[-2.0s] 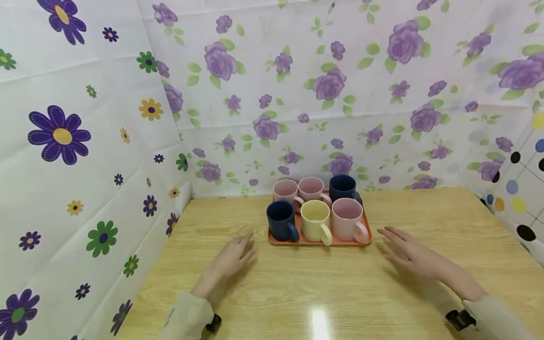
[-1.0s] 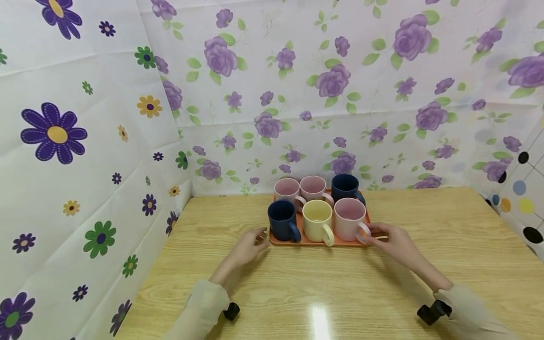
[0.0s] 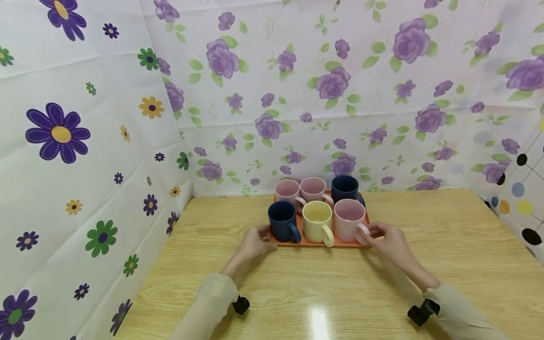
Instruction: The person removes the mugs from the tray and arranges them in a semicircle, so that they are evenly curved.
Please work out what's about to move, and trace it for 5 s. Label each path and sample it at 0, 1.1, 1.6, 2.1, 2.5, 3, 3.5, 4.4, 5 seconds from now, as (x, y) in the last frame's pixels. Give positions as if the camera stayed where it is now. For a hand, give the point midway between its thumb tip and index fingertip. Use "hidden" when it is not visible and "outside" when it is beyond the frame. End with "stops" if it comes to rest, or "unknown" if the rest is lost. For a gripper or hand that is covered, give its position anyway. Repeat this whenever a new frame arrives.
pink mug: (350, 220) (355, 219) (353, 222) (346, 228) (332, 240) (311, 260) (292, 281) (269, 316) (262, 319)
right hand: (358, 230) (371, 228) (371, 230) (367, 234) (354, 244) (333, 260) (315, 276) (294, 305) (287, 307)

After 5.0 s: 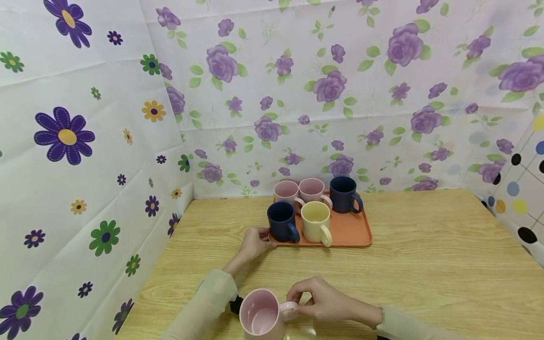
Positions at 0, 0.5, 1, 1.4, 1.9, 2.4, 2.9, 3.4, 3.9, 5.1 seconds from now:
right hand: (286, 304) (281, 305) (280, 305) (299, 285) (314, 263) (328, 242) (336, 236) (324, 234) (319, 234) (325, 230)

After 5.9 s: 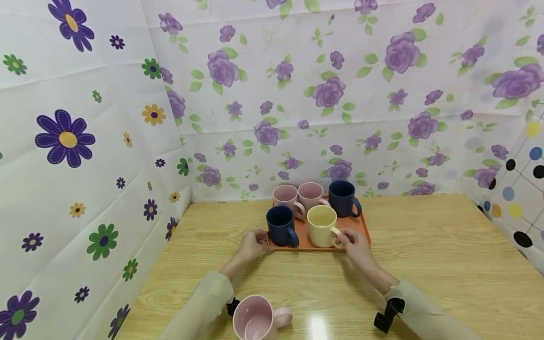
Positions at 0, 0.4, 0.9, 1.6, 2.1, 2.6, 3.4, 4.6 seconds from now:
pale yellow mug: (322, 227) (324, 229) (325, 234) (321, 243) (316, 250) (307, 257) (289, 270) (268, 278)
right hand: (332, 231) (335, 232) (338, 237) (336, 243) (330, 248) (323, 254) (307, 266) (286, 282)

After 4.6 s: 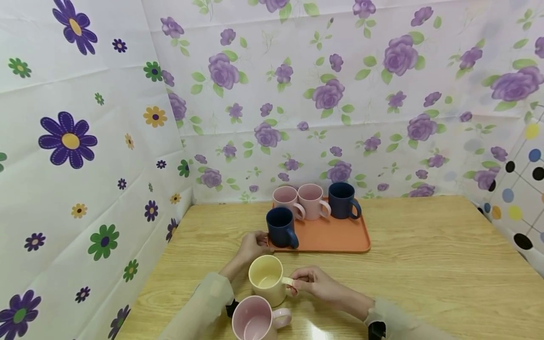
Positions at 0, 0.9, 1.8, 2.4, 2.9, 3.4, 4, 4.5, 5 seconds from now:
dark blue mug: (280, 227) (280, 227) (280, 227) (281, 228) (285, 228) (292, 236) (296, 254) (297, 258) (298, 258)
right hand: (286, 283) (287, 273) (290, 235) (287, 237) (293, 236) (303, 244) (309, 261) (311, 266) (311, 267)

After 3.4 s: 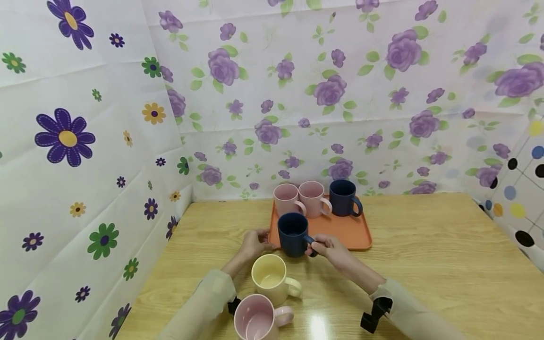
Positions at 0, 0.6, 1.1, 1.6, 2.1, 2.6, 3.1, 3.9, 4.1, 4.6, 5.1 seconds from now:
dark blue mug: (293, 234) (297, 252) (299, 256) stops
right hand: (305, 242) (311, 259) (313, 264) (313, 265) (315, 262) (333, 238) (350, 216) (352, 207) stops

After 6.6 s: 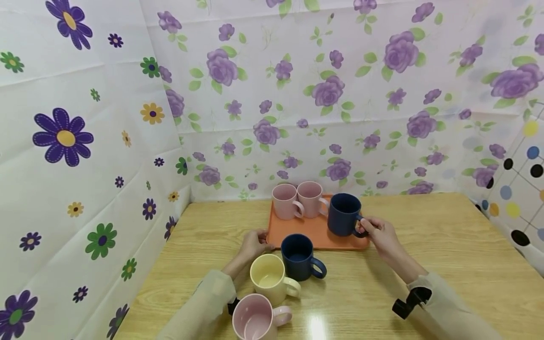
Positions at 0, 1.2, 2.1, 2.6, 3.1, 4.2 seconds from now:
dark blue mug: (344, 214) (338, 247) (338, 253) stops
right hand: (353, 220) (352, 249) (351, 258) (351, 264) (354, 249) (327, 205)

